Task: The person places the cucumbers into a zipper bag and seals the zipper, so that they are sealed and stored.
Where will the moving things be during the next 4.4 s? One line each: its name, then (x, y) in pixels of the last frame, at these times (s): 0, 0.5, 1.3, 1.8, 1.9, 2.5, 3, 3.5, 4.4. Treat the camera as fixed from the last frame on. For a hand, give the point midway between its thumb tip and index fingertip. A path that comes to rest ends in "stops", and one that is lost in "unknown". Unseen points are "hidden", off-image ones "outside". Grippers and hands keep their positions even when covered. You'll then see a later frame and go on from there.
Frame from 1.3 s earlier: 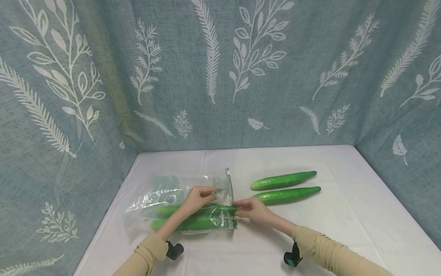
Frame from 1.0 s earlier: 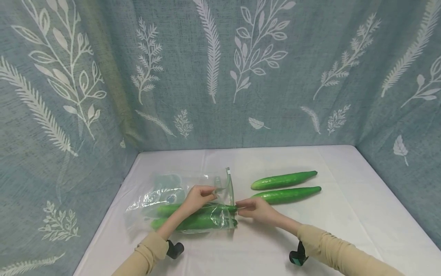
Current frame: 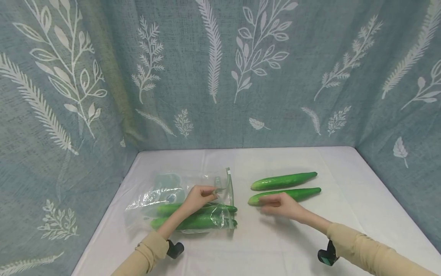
right hand: (252, 202) (271, 192) (299, 176) (307, 182) (307, 184) (302, 189) (298, 193) (300, 193) (303, 193)

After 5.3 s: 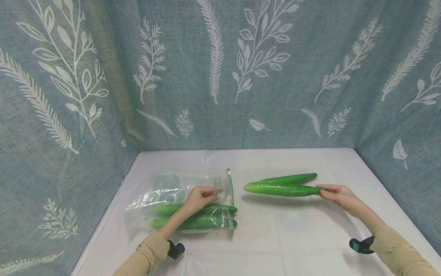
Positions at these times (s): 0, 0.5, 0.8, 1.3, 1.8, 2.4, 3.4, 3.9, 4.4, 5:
green cucumber: (282, 189) (278, 192) (276, 193) (269, 193) (262, 196) (249, 197) (231, 199) (223, 198) (217, 198) (209, 197)
right hand: (304, 187) (300, 189) (299, 189) (293, 188) (285, 190) (273, 191) (256, 194) (248, 193) (240, 196) (229, 197)

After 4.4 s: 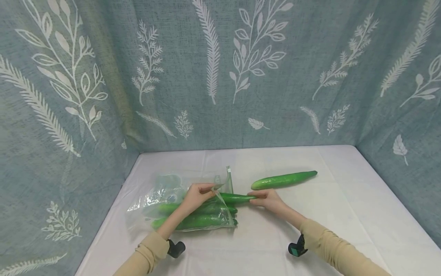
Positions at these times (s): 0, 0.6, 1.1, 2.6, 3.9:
green cucumber: (217, 198) (209, 197) (203, 196) stops
right hand: (240, 195) (229, 197) (222, 195) (226, 195) (249, 196)

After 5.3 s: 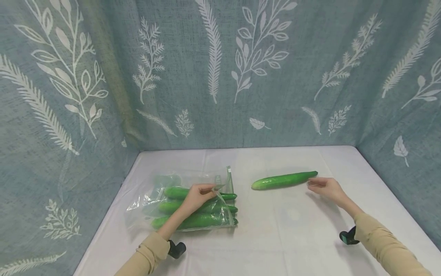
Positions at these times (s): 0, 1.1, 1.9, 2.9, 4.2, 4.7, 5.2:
green cucumber: (285, 180) (285, 181) (284, 182) (282, 183) (281, 173) (272, 182) (266, 186)
right hand: (297, 182) (302, 172) (301, 179) (300, 183) (304, 175) (295, 181) (289, 183)

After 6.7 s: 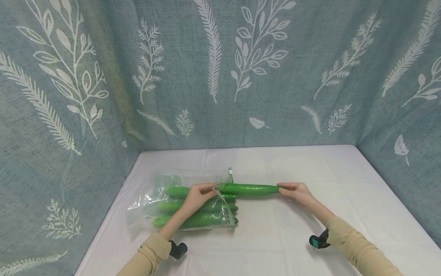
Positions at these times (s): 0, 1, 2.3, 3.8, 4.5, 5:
green cucumber: (245, 189) (228, 188) (207, 185) stops
left hand: (210, 188) (210, 187) (210, 187) (219, 184) (225, 167) (221, 167)
right hand: (267, 185) (250, 186) (228, 186) (232, 210) (222, 231) (226, 233)

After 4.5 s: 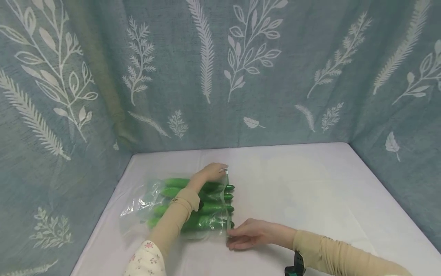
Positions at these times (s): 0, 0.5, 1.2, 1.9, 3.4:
clear zipper bag: (177, 205) (179, 207) (228, 181) (231, 182) (225, 182)
green cucumber: (192, 223) (192, 223) (250, 191) (254, 189) (251, 195)
green cucumber: (198, 209) (198, 209) (236, 187) (240, 189) (236, 193)
green cucumber: (200, 195) (200, 195) (223, 182) (226, 187) (222, 191)
green cucumber: (200, 185) (200, 185) (218, 167) (214, 189) (211, 192)
left hand: (220, 167) (216, 167) (183, 129) (197, 134) (181, 129)
right hand: (218, 233) (223, 234) (271, 148) (271, 138) (264, 146)

